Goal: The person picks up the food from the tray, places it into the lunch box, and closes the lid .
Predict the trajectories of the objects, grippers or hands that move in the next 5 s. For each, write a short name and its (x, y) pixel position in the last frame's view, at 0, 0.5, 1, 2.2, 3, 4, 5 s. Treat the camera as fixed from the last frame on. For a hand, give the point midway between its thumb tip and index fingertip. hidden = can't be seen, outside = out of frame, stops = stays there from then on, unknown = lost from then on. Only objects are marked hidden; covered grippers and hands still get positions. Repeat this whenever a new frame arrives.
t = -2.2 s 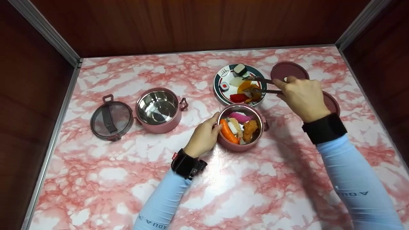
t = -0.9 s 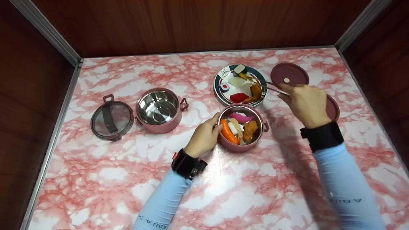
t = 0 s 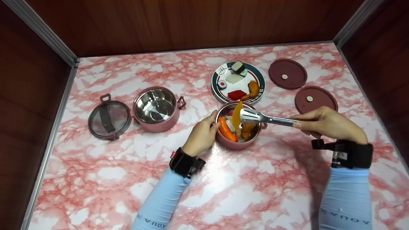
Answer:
metal tongs: (268, 119) (267, 122) (264, 119) (277, 85) (267, 93) (265, 97) (265, 97)
yellow food slice: (236, 115) (236, 125) stops
right hand: (295, 121) (294, 121) (287, 120) (292, 95) (282, 99) (280, 105) (277, 111)

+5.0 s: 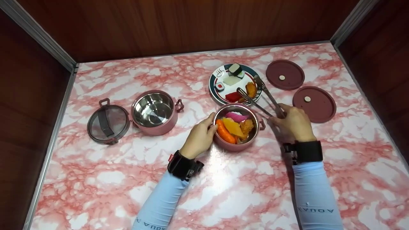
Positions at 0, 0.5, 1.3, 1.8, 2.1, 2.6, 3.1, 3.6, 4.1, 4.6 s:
metal tongs: (262, 98) (262, 98) (261, 97) (261, 97) (261, 97) (261, 97) (261, 97) (262, 95) (270, 93) (264, 94)
pink steel-lined lunch box bowl: (154, 112) (154, 112) (154, 112) (155, 112) (162, 116) (174, 121) (178, 122) stops
left hand: (219, 116) (218, 116) (133, 105) (138, 110) (144, 113) (156, 116) (159, 116) stops
right hand: (275, 112) (275, 112) (274, 114) (275, 112) (274, 114) (274, 113) (275, 115) (273, 108) (284, 104) (281, 106)

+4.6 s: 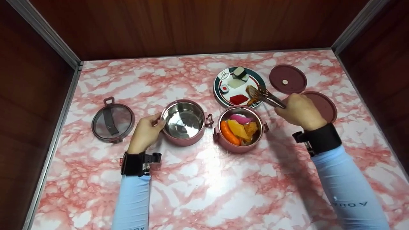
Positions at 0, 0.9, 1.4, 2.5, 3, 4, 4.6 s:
metal tongs: (269, 98) (268, 93) (269, 91) (269, 94) (267, 94) (271, 85) (266, 77)
toy chicken wing: (252, 95) (252, 95) (245, 93) (245, 93) (245, 89) stops
right hand: (285, 110) (283, 104) (283, 103) (282, 95) (283, 101) (292, 87) (284, 73)

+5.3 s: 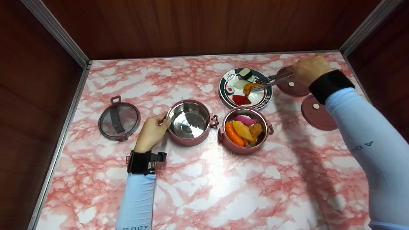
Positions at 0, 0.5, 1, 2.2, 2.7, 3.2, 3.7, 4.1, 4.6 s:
metal tongs: (275, 80) (275, 84) (273, 85) (258, 78) (252, 83) (231, 95) (215, 113) (212, 117) (210, 120)
toy chicken wing: (251, 88) (249, 89) (247, 88) (235, 77) (228, 83) (198, 94) (185, 115) (183, 123) (182, 128)
right hand: (298, 72) (294, 82) (290, 86) (284, 78) (279, 80) (255, 96) (238, 115) (232, 118) (226, 121)

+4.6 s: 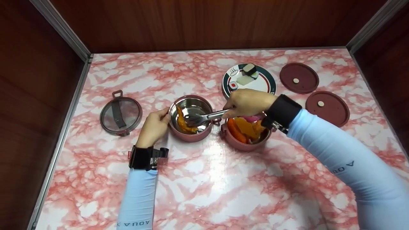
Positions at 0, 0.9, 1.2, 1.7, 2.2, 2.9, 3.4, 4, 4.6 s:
metal tongs: (213, 116) (215, 107) (222, 86) (261, 74) (272, 94) (268, 98) (265, 100) (267, 99) (275, 93)
red meat slice: (245, 95) (245, 95) (245, 95) (245, 95) (245, 95) (245, 95) (245, 95) (251, 90) (257, 82)
right hand: (230, 118) (234, 108) (246, 90) (275, 83) (285, 99) (280, 103) (276, 105) (279, 104) (287, 99)

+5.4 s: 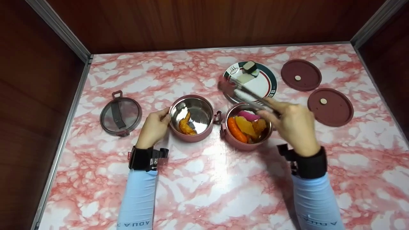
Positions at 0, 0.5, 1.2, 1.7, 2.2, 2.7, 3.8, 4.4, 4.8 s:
metal tongs: (249, 96) (211, 119) (208, 123) (205, 118) (243, 88) (283, 80) (260, 86) (252, 90) (262, 89)
red meat slice: (227, 86) (193, 113) (194, 123) stops
small sushi roll with red center: (233, 84) (233, 84) (233, 84) (233, 84) (233, 84) (233, 84) (233, 84) (233, 84) (243, 84)
right hand: (264, 103) (228, 124) (223, 129) (224, 125) (262, 98) (294, 91) (273, 92) (266, 94) (278, 95)

